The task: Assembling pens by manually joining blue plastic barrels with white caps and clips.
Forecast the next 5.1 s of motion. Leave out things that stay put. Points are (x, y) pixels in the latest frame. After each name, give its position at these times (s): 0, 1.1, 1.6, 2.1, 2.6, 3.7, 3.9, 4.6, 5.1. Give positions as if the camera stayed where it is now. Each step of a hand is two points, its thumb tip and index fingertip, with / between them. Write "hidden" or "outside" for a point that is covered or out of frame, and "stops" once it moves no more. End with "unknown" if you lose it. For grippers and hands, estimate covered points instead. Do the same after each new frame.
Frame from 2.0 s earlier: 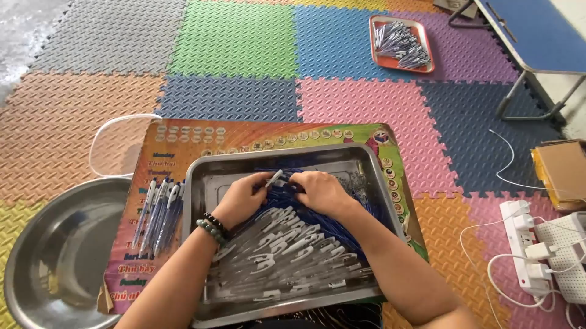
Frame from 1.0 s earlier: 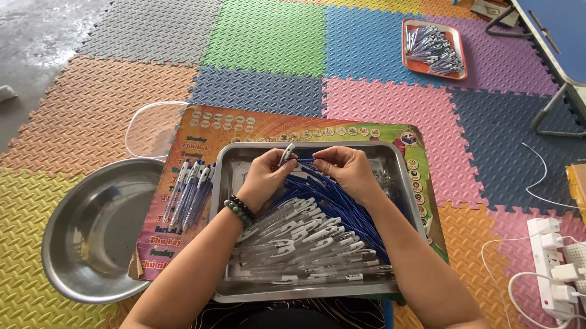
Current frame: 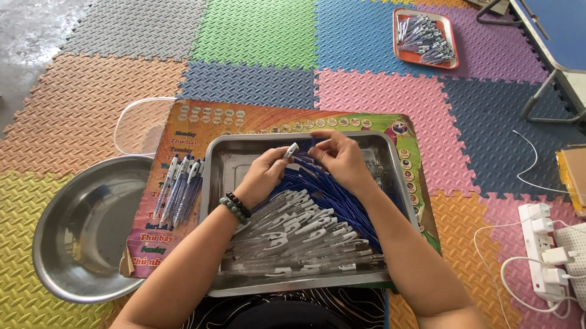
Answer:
clear pen barrel with white clip: (287, 155) (295, 162) (296, 163) (294, 165) (285, 162) (168, 171) (176, 168) hidden hidden
left hand: (284, 159)/(293, 151) (288, 167)/(299, 156) (287, 167)/(296, 159) (287, 168)/(296, 160) (284, 163)/(289, 146) (171, 172)/(167, 164) (179, 171)/(174, 163) (244, 176)/(244, 172) (247, 221)/(244, 213)
right hand: (309, 150)/(311, 135) (316, 145)/(315, 147) (310, 151)/(310, 156) (308, 156)/(307, 161) (342, 136)/(342, 134) (367, 171)/(368, 169) (366, 172)/(366, 170) (366, 165)/(362, 164) (347, 147)/(341, 139)

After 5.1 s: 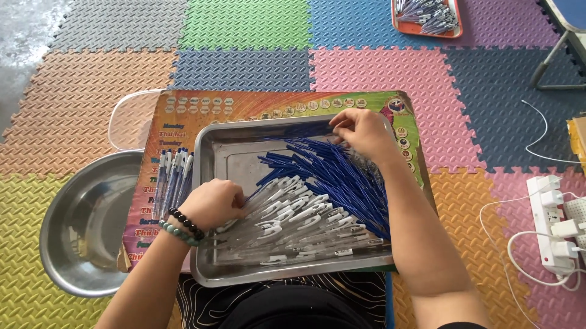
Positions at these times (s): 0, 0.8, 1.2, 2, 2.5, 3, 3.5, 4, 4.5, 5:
clear pen barrel with white clip: hidden (293, 135) (284, 154) (286, 156) (287, 154) (274, 157) (279, 153) (286, 153) (286, 153) (281, 149)
thin blue ink refill: hidden hidden hidden hidden hidden hidden hidden (316, 126) (306, 134) hidden
left hand: (241, 215)/(239, 207) (281, 126)/(274, 119) (284, 135)/(279, 112) (291, 160)/(295, 144) (292, 158)/(295, 143) (283, 144)/(284, 128) (284, 153)/(288, 134) (287, 160)/(295, 141) (290, 158)/(295, 140) (286, 152)/(289, 134)
right hand: (339, 134)/(334, 127) (321, 152)/(317, 145) (318, 135)/(318, 128) (301, 130)/(306, 126) (303, 130)/(307, 127) (305, 136)/(302, 131) (324, 126)/(321, 122) (338, 102)/(341, 100) (316, 117)/(325, 113) (297, 163)/(293, 153)

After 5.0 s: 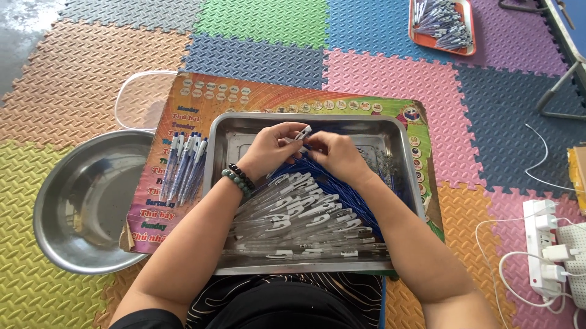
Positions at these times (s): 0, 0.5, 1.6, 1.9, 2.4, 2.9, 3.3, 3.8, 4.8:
blue pen plunger: hidden (324, 136) (327, 130) (327, 123) (321, 124) (323, 124) (323, 125) (319, 128) hidden
right hand: (310, 155)/(307, 145) (326, 130)/(327, 121) (320, 131)/(329, 114) (326, 117)/(338, 111) (329, 117)/(335, 115) (329, 117)/(333, 117) (331, 115)/(332, 118) (325, 126)/(324, 126) (319, 130)/(323, 140)

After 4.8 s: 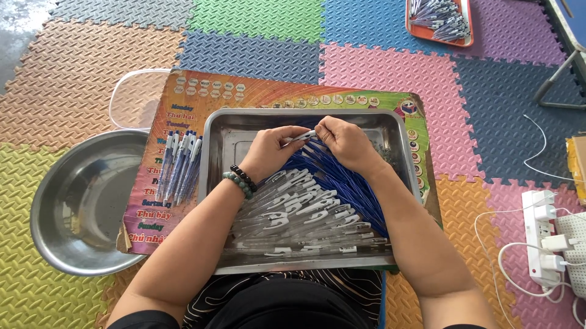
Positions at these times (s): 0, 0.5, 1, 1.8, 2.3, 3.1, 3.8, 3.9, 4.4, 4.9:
clear pen barrel with white clip: (300, 138) (305, 139) (309, 137) (299, 134) (188, 119) hidden hidden hidden hidden hidden
clear pen barrel with white clip: hidden hidden hidden hidden hidden hidden hidden (290, 185) (301, 138) (300, 139)
left hand: (301, 143)/(306, 131) (301, 147)/(310, 130) (299, 148)/(315, 126) (292, 142)/(304, 116) (187, 129)/(190, 102) (252, 172)/(253, 165) (290, 184)/(288, 185) (284, 193)/(282, 189) (301, 145)/(304, 133) (295, 147)/(299, 134)
right hand: (317, 127)/(321, 138) (324, 118)/(328, 143) (328, 118)/(327, 125) (333, 116)/(334, 125) (377, 132)/(375, 130) (356, 135)/(354, 130) (325, 132)/(329, 125) (324, 132)/(328, 125) (319, 117)/(326, 115) (313, 123)/(319, 121)

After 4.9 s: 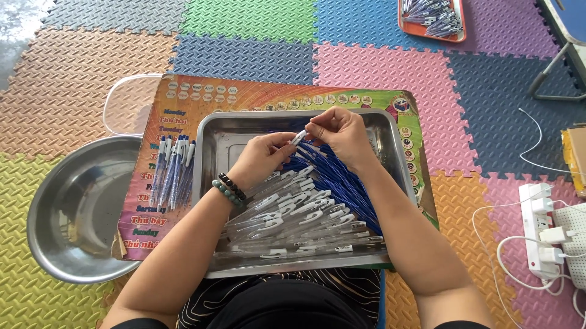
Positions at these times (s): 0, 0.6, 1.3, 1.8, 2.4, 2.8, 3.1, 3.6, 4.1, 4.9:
clear pen barrel with white clip: (295, 142) (286, 137) (282, 139) (291, 144) (291, 143) (286, 137) (284, 137) (292, 143) stops
thin blue ink refill: hidden hidden hidden (327, 113) (310, 125) hidden hidden hidden hidden hidden
left hand: (290, 150)/(294, 137) (285, 139)/(288, 128) (284, 140)/(287, 128) (288, 149)/(293, 134) (290, 149)/(295, 134) (287, 140)/(290, 124) (284, 139)/(288, 123) (288, 149)/(294, 135) stops
right hand: (307, 125)/(313, 123) (309, 131)/(308, 127) (315, 146)/(313, 139) (342, 100)/(355, 88) (319, 111)/(324, 106) (303, 129)/(301, 130) (304, 158)/(300, 152) (323, 113)/(323, 104) (319, 114)/(325, 112) (317, 119)/(319, 116)

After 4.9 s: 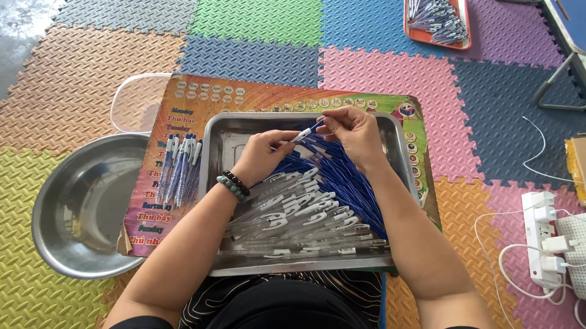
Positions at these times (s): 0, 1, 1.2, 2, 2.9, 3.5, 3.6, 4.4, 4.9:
clear pen barrel with white clip: (297, 139) (297, 136) (297, 136) (301, 137) (301, 137) (304, 138) (304, 138) (244, 102) (166, 152)
left hand: (292, 146)/(298, 132) (290, 142)/(296, 128) (291, 142)/(298, 127) (294, 147)/(302, 131) (295, 145)/(304, 132) (299, 147)/(306, 133) (299, 147)/(306, 133) (240, 112)/(248, 97) (164, 154)/(162, 147)
right hand: (323, 118)/(325, 114) (318, 127)/(315, 126) (316, 126)/(313, 129) (316, 126)/(318, 137) (316, 128)/(319, 136) (319, 122)/(325, 145) (320, 122)/(326, 145) (332, 115)/(338, 124) (370, 141)/(365, 140)

